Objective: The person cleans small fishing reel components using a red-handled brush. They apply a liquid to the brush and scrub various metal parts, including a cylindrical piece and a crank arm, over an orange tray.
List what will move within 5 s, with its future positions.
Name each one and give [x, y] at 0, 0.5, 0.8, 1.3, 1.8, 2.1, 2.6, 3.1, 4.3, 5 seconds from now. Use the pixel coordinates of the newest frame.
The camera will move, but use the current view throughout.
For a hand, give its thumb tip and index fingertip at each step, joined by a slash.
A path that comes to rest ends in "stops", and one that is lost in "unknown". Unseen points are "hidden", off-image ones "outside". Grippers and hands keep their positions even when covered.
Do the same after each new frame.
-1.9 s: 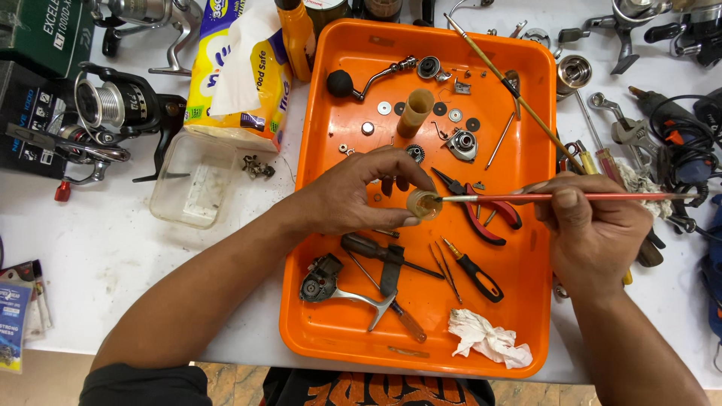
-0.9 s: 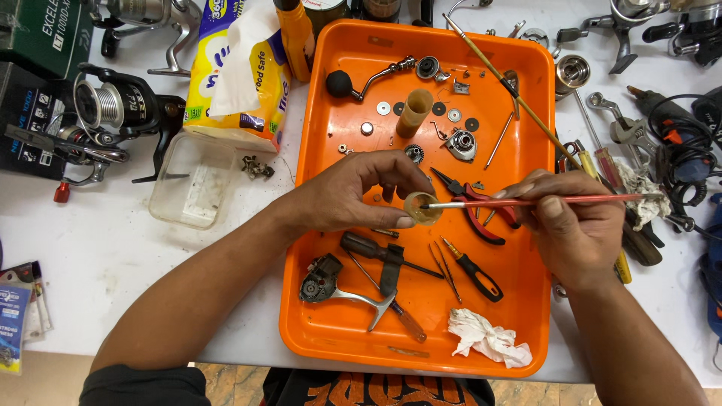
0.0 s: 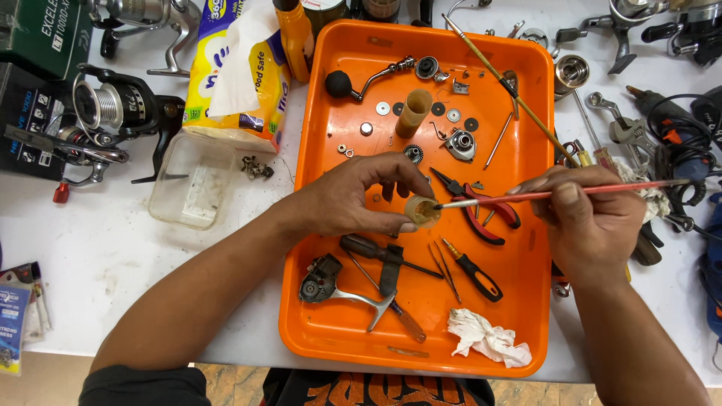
red-handled brush: [562, 194] [576, 243] [563, 254] [558, 262] [565, 251] [556, 265] [561, 259] [559, 253] [520, 284] [537, 275]
small translucent grease cup: [423, 211] [422, 210] [423, 208] [423, 211] [424, 210] [420, 198] [420, 194] [422, 202] [425, 212] [425, 216]
left hand: [413, 226]/[425, 198] [414, 226]/[425, 195] [416, 225]/[423, 193] [417, 228]/[426, 198] [417, 227]/[423, 200] [415, 215]/[419, 188] [413, 209]/[415, 184] [414, 218]/[423, 187] [419, 229]/[428, 199] [417, 231]/[429, 204]
right hand: [562, 185]/[544, 189] [547, 232]/[539, 224] [527, 245]/[528, 234] [512, 248]/[523, 238] [532, 240]/[529, 232] [521, 254]/[521, 234] [530, 247]/[531, 227] [526, 238]/[523, 233] [474, 263]/[485, 249] [492, 255]/[505, 244]

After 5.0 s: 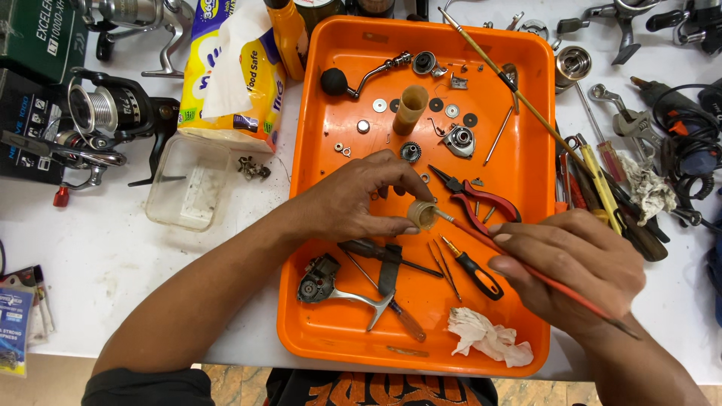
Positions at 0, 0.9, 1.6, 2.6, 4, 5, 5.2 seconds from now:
red-handled brush: [536, 274] [564, 237] [531, 277] [544, 271] [512, 269] [508, 267] [500, 265]
small translucent grease cup: [422, 214] [423, 212] [423, 214] [422, 211] [407, 179] [406, 181] [399, 173]
left hand: [414, 230]/[427, 202] [416, 229]/[427, 202] [416, 228]/[428, 203] [415, 227]/[426, 199] [400, 190]/[403, 167] [397, 192]/[404, 168] [392, 181]/[398, 165]
right hand: [489, 254]/[503, 243] [531, 221]/[526, 228] [483, 262]/[492, 247] [501, 257]/[508, 240] [494, 255]/[489, 249] [516, 266]/[485, 253] [504, 269]/[476, 256]

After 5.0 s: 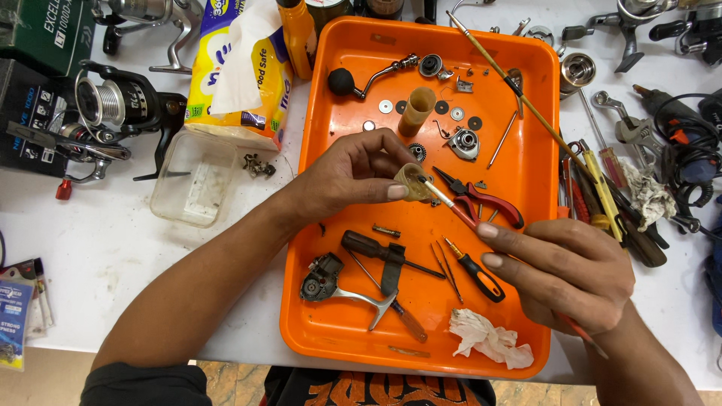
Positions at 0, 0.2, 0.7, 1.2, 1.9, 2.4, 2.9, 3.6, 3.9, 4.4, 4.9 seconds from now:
red-handled brush: [514, 268] [507, 267] [555, 228] [579, 204] [562, 215] [589, 206] [586, 193] [551, 258] [559, 226] [576, 192] [582, 182]
small translucent grease cup: [413, 182] [407, 174] [417, 188] [415, 185] [409, 184] [412, 183] [424, 207] [425, 211] [425, 210] [424, 208] [413, 208]
left hand: [405, 192]/[411, 170] [400, 182]/[406, 166] [409, 202]/[414, 172] [405, 200]/[408, 169] [397, 195]/[409, 169] [402, 196]/[406, 167] [406, 217]/[430, 197] [414, 222]/[430, 201] [413, 222]/[429, 199] [412, 221]/[425, 199] [412, 211]/[413, 195]
right hand: [522, 268]/[491, 255] [510, 270]/[482, 258] [545, 232]/[530, 217] [575, 209]/[556, 198] [551, 220]/[545, 214] [576, 211]/[569, 207] [585, 192]/[565, 185] [515, 244]/[516, 236] [546, 220]/[541, 216] [564, 180]/[550, 188] [573, 167]/[556, 182]

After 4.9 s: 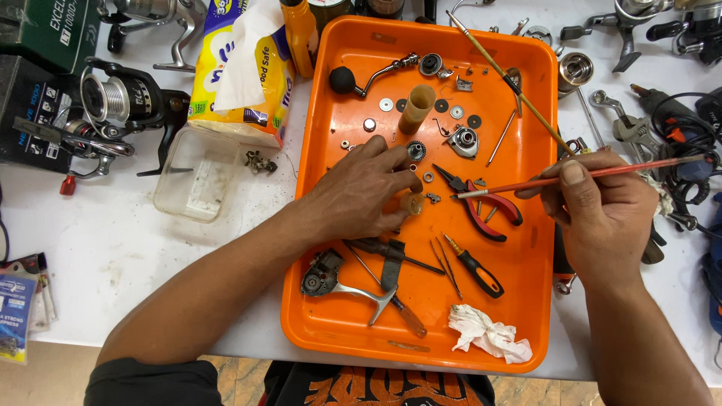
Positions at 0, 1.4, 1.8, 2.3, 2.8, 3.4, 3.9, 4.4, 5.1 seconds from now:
red-handled brush: [579, 177] [578, 172] [578, 167] [609, 168] [602, 175] [579, 174] [585, 174] [604, 181] [580, 233]
small translucent grease cup: [413, 204] [404, 186] stops
fishing reel body with silver foot: [337, 282] [337, 282] [337, 282] [337, 282] [337, 282] [337, 282] [346, 311] [350, 304] [419, 208]
crumpled white tissue: [489, 334] [489, 334] [489, 334] [505, 352] [493, 331] [477, 304] stops
left hand: [412, 207]/[413, 191] outside [381, 266]/[372, 262] [487, 316]/[484, 320] [455, 323]/[462, 321] [346, 278]/[349, 247] [334, 277]/[344, 245] [350, 279]/[344, 271] [406, 222]/[416, 197]
right hand: [570, 162]/[554, 177] [580, 159]/[558, 173] [587, 151]/[569, 167] [606, 155]/[582, 167] [601, 161]/[586, 175] [590, 156]/[572, 169] [585, 158]/[561, 171] [626, 161]/[603, 173] [571, 232]/[548, 219]

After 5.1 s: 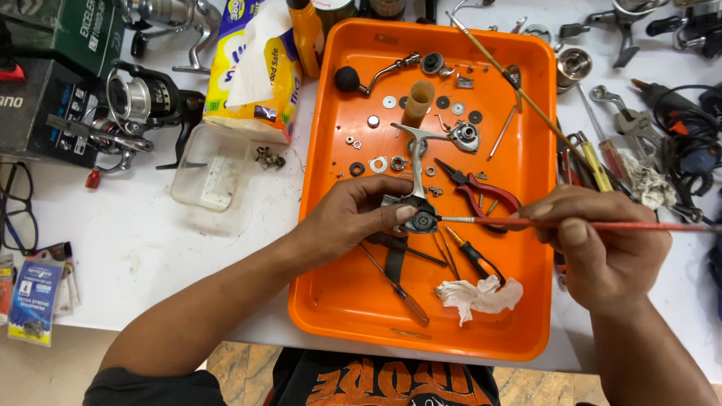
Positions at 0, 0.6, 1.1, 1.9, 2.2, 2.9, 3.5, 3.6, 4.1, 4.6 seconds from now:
red-handled brush: [578, 224] [549, 235] [534, 258] [534, 267] [533, 264] [530, 259] [534, 261] [532, 261] [523, 266] [524, 258]
right hand: [568, 223]/[547, 212] [516, 228]/[505, 220] [505, 247]/[493, 238] [503, 257]/[493, 244] [504, 255]/[493, 242] [501, 248]/[490, 242] [507, 250]/[493, 240] [507, 251]/[493, 239] [496, 256]/[482, 244] [497, 248]/[483, 239]

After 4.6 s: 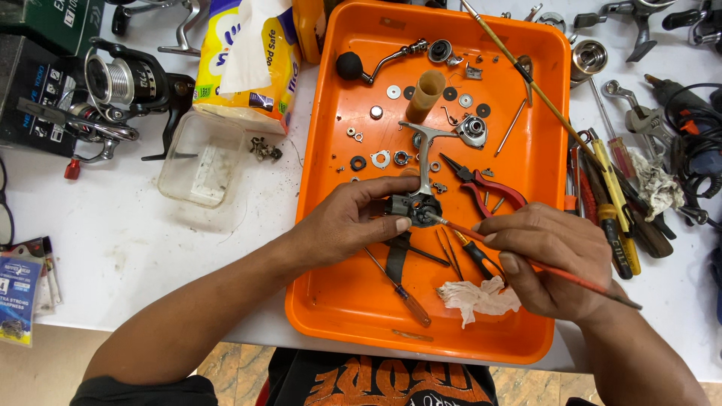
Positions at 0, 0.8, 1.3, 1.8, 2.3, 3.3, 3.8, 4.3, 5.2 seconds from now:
red-handled brush: [535, 263] [547, 257] [585, 189] [493, 154] [477, 153] [534, 214] [529, 211] [527, 223] [516, 235]
fishing reel body with silver foot: [422, 192] [418, 190] [372, 125] [373, 129] [376, 131] [398, 165] [399, 167] stops
left hand: [406, 223]/[423, 185] [404, 222]/[415, 187] [372, 164]/[370, 111] [372, 167]/[373, 118] [373, 169]/[377, 122] [395, 207]/[398, 159] [396, 209]/[403, 162] stops
right hand: [507, 252]/[490, 241] [518, 251]/[501, 238] [571, 176]/[554, 174] [470, 149]/[469, 157] [457, 150]/[455, 156] [512, 204]/[493, 193] [506, 203]/[493, 192] [494, 213]/[483, 204] [486, 224]/[478, 213]

